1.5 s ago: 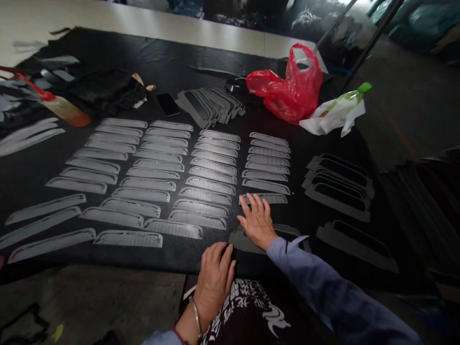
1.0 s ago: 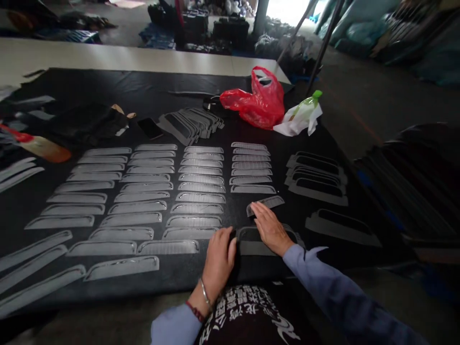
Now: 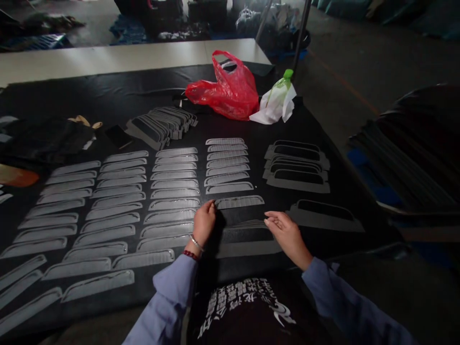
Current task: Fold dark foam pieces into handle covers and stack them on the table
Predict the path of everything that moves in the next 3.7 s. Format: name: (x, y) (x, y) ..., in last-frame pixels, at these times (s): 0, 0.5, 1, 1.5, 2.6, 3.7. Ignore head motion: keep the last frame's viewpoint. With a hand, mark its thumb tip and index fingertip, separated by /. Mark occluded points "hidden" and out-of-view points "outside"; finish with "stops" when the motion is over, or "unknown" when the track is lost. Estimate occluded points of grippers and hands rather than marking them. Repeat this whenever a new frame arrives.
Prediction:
dark foam piece with black strip: (246, 241) (238, 240) (233, 242) (248, 245) (277, 245) (334, 217)
left hand: (215, 203)/(217, 202) (198, 246)/(198, 236) (202, 265)/(201, 252) (236, 243)/(237, 242) (258, 240)/(252, 241) (242, 251)/(241, 242)
right hand: (265, 220)/(265, 216) (247, 257)/(246, 228) (249, 251)/(245, 225) (263, 258)/(259, 225) (303, 230)/(311, 242) (271, 210)/(272, 207)

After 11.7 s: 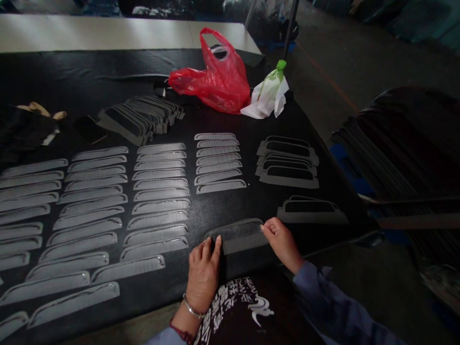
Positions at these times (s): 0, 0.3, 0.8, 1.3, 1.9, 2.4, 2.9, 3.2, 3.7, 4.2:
grey-backed black strip: (237, 230) (236, 231) (235, 229) (235, 230) (235, 231) (235, 232) (231, 231) (227, 231) (220, 237) (222, 243)
dark grey foam piece: (239, 239) (238, 239) (237, 238) (237, 239) (237, 240) (237, 240) (234, 241) (231, 241) (227, 246) (224, 252)
left hand: (213, 255)/(219, 238) (213, 255)/(220, 239) (213, 256)/(220, 239) (214, 257)/(221, 238) (215, 256)/(225, 238) (215, 254)/(225, 238) (221, 253)/(225, 238) (221, 254)/(225, 239) (220, 253)/(225, 241) (220, 256)/(221, 254)
right hand: (262, 226)/(265, 230) (264, 226)/(265, 229) (263, 225)/(264, 229) (263, 225)/(263, 228) (263, 225)/(264, 228) (262, 225)/(264, 227) (245, 212)/(246, 203) (231, 212)/(228, 198) (216, 219)/(212, 202) (198, 229)/(192, 212)

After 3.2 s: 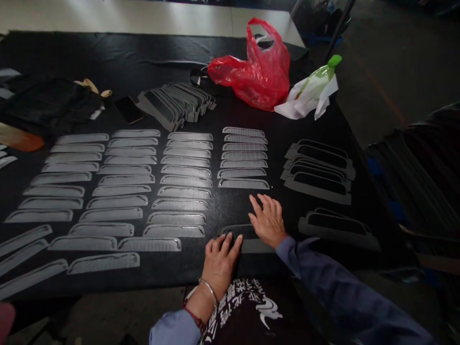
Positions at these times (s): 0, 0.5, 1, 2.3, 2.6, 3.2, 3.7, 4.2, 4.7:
grey-backed black strip: (245, 232) (243, 235) (249, 238) (305, 212) (318, 215) (316, 215) (330, 220) (335, 219) (338, 225)
dark grey foam piece: (249, 242) (250, 246) (249, 247) (302, 219) (315, 223) (310, 222) (322, 225) (331, 229) (337, 233)
dark grey foam piece: hidden hidden hidden (304, 239) (313, 241) (316, 242) (316, 242) (300, 234) (253, 243)
left hand: (234, 252)/(241, 239) (234, 251)/(241, 241) (234, 255)/(235, 253) (245, 257)/(240, 233) (242, 251)/(242, 229) (279, 229)/(278, 210) (301, 212)/(297, 215) (290, 216)/(287, 218) (224, 241)/(221, 246)
right hand: (250, 213)/(250, 198) (234, 217)/(232, 199) (215, 223)/(212, 205) (311, 231)/(322, 206) (319, 230)/(326, 210) (320, 229)/(326, 206) (340, 236)/(345, 206) (350, 238)/(349, 212) (294, 216)/(302, 224)

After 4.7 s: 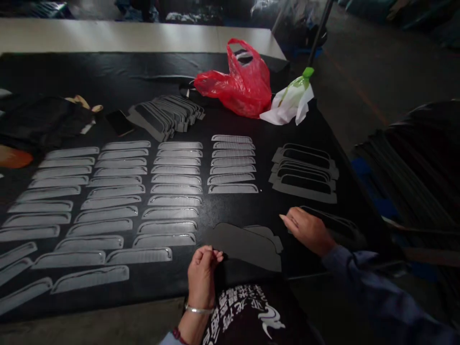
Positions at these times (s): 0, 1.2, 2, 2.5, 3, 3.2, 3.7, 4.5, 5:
dark grey foam piece: (243, 245) (250, 248) (230, 244) (240, 247) stops
grey-backed black strip: (233, 189) (223, 218) (192, 240) (236, 256) (239, 243) (237, 240) stops
left hand: (213, 245)/(211, 251) (240, 221)/(236, 214) (200, 265)/(192, 248) (223, 266)/(230, 249) (218, 271)/(220, 254) (217, 266)/(218, 249) (217, 261)/(219, 243) (217, 260)/(220, 245) (221, 261)/(225, 243)
right hand: (282, 216)/(290, 224) (247, 239)/(247, 236) (254, 254)/(240, 231) (243, 269)/(233, 254) (256, 248)/(250, 236) (255, 244)/(249, 234) (252, 244)/(246, 233) (250, 244)/(245, 233) (250, 245)/(245, 229)

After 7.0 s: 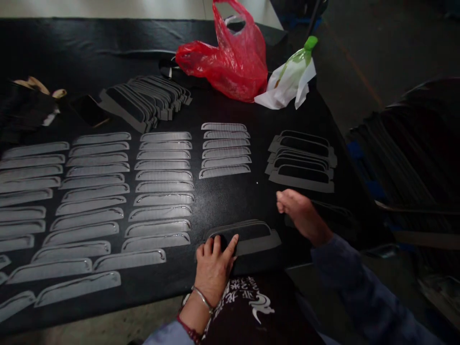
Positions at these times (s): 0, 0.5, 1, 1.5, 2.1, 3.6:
grey-backed black strip: (241, 233) (239, 233) (233, 235) (238, 234) stops
left hand: (232, 255)/(237, 236) (231, 254)/(235, 238) (272, 272)/(272, 234) (243, 257)/(239, 231) (224, 255)/(232, 242) (212, 255)/(208, 239)
right hand: (277, 193)/(279, 206) (270, 233)/(272, 239) (271, 233)/(272, 236) (267, 230)/(271, 237) (266, 232)/(265, 222) (269, 237)/(268, 233)

